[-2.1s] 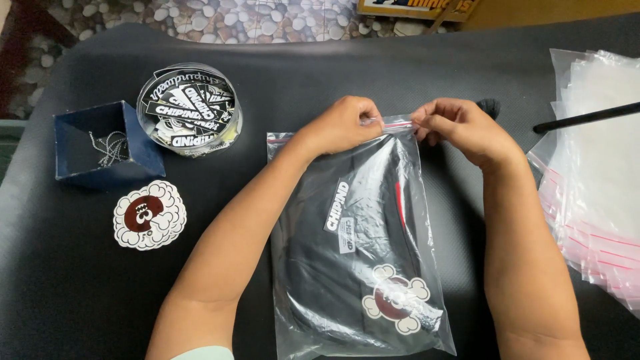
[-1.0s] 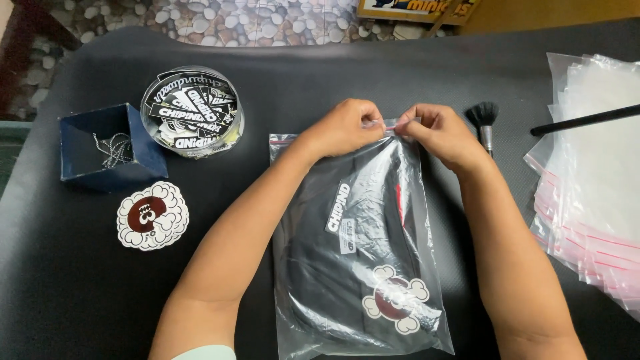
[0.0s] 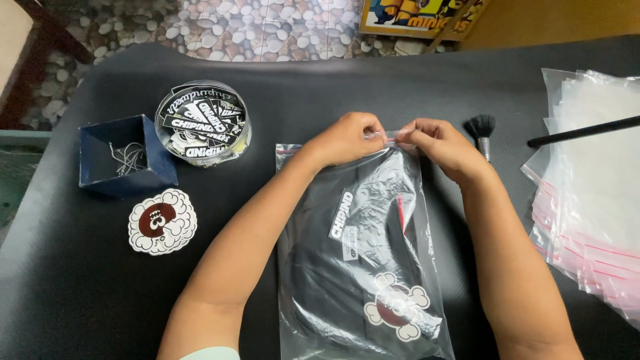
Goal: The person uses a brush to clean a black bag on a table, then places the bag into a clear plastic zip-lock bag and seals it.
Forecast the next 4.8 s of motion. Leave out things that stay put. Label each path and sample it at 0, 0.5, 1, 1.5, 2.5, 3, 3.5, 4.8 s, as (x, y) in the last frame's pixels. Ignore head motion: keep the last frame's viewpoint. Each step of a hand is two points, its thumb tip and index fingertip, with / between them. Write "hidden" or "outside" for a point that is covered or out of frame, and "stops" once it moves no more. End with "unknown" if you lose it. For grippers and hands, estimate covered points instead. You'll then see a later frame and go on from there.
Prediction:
clear zip-lock bag with black bag inside: (358, 247) (357, 247) (357, 245) (359, 245) (357, 246) (359, 245) (361, 245) (362, 234)
left hand: (388, 141)/(382, 139) (383, 140)/(380, 139) (383, 139)/(379, 136) (390, 143)/(381, 139) (379, 141)/(376, 138) (374, 140)/(370, 139) (367, 141)/(361, 141) (308, 128)/(306, 134)
right hand: (399, 136)/(394, 138) (404, 139)/(401, 139) (401, 139)/(397, 137) (396, 138)/(391, 134) (406, 142)/(400, 141) (407, 133)/(403, 126) (401, 140)/(396, 140) (428, 141)/(418, 143)

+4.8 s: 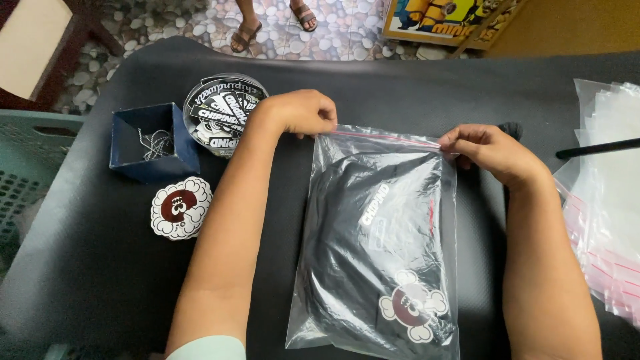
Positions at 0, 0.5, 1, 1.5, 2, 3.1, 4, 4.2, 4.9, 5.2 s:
left hand: (331, 127)/(329, 132) (321, 126)/(328, 130) (317, 121)/(330, 125) (324, 119)/(329, 118) (327, 122)/(328, 117) (322, 125)/(331, 116) (329, 123)/(334, 131) (329, 124)/(334, 131) (333, 124)/(331, 123) (334, 126)/(331, 123)
right hand: (451, 147)/(441, 148) (449, 146)/(442, 150) (448, 148)/(442, 151) (451, 145)/(441, 148) (451, 145)/(440, 148) (451, 149)/(442, 151) (449, 146)/(441, 149) (449, 145)/(441, 149) (449, 131)/(440, 116) (363, 117)/(365, 115)

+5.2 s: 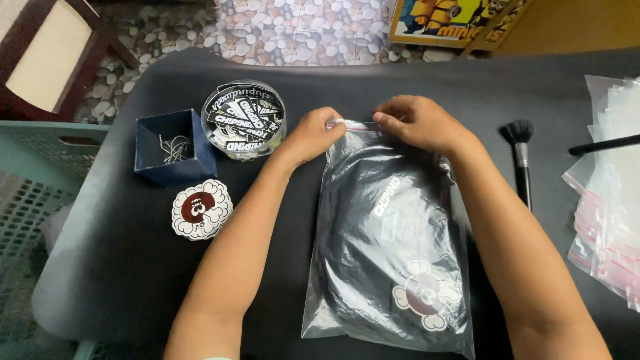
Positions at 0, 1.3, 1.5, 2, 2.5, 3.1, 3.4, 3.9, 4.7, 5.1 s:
left hand: (345, 127)/(342, 126) (347, 129)/(346, 127) (347, 130)/(347, 127) (351, 128)/(350, 123) (354, 130)/(350, 126) (349, 128)/(350, 125) (345, 127)/(345, 124) (342, 124)/(344, 120) (346, 128)/(357, 108) (344, 128)/(355, 106)
right hand: (374, 118)/(375, 116) (365, 136)/(366, 135) (367, 136)/(367, 136) (366, 132)/(364, 133) (358, 131)/(360, 133) (360, 130)/(363, 128) (361, 126)/(365, 127) (360, 124)/(364, 127) (355, 130)/(358, 129) (365, 136)/(365, 133)

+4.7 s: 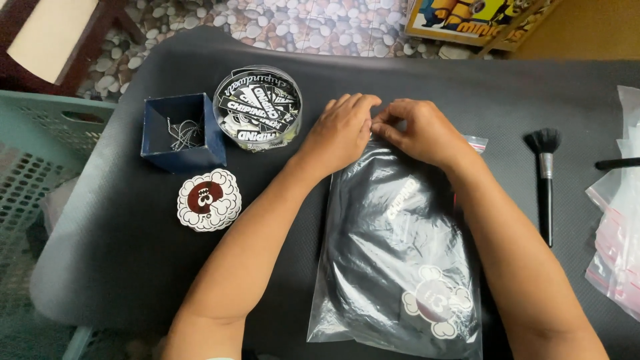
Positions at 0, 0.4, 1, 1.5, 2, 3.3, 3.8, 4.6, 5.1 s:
left hand: (365, 125)/(378, 105) (363, 125)/(376, 103) (369, 126)/(368, 118) (366, 128)/(362, 130) (364, 127)/(360, 129) (367, 128)/(362, 129) (365, 134)/(364, 131) (368, 131)/(365, 118) (373, 130)/(367, 133)
right hand: (375, 128)/(378, 127) (384, 135)/(384, 131) (378, 133)/(383, 127) (392, 136)/(389, 132) (385, 132)/(392, 129) (396, 135)/(399, 131) (397, 138)/(399, 133) (390, 136)/(395, 130) (398, 128)/(395, 121)

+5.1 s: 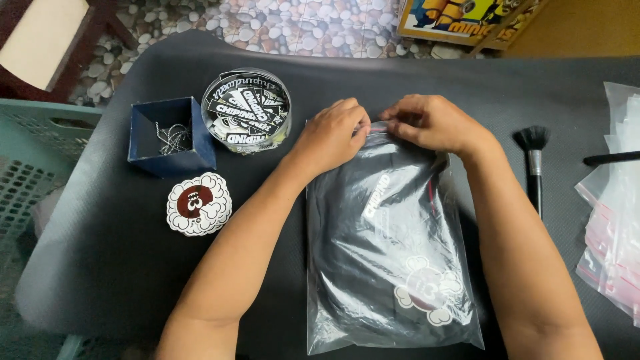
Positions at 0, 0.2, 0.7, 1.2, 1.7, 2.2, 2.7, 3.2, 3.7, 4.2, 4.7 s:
left hand: (362, 131)/(357, 134) (362, 132)/(357, 135) (361, 129)/(354, 133) (385, 121)/(377, 130) (378, 120)/(378, 127) (383, 122)/(383, 125) (382, 122)/(384, 124) (383, 118)/(382, 123) (388, 119)/(385, 123) (379, 119)/(380, 119) (379, 119)/(377, 118)
right hand: (387, 129)/(385, 121) (395, 135)/(394, 131) (400, 120)/(398, 125) (421, 117)/(418, 124) (422, 122)/(419, 124) (423, 124)/(423, 126) (421, 121)/(421, 124) (421, 117)/(422, 119) (405, 123)/(406, 120) stops

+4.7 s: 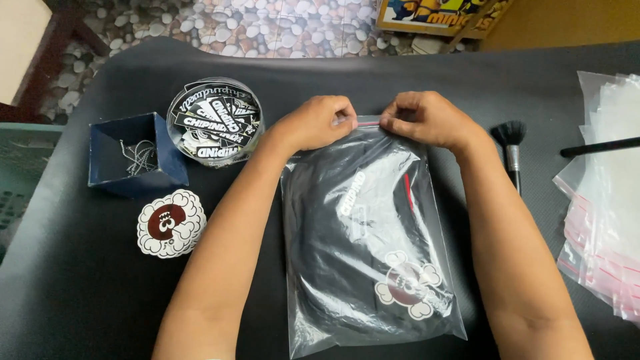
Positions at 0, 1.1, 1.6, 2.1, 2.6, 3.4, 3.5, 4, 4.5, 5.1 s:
right hand: (380, 128)/(384, 125) (382, 127)/(382, 122) (379, 129)/(381, 123) (379, 129)/(383, 124) (379, 129)/(381, 125) (379, 123)/(382, 119) (378, 125)/(380, 122) (373, 126)/(378, 123) (390, 121)/(393, 124) (408, 107)/(405, 109)

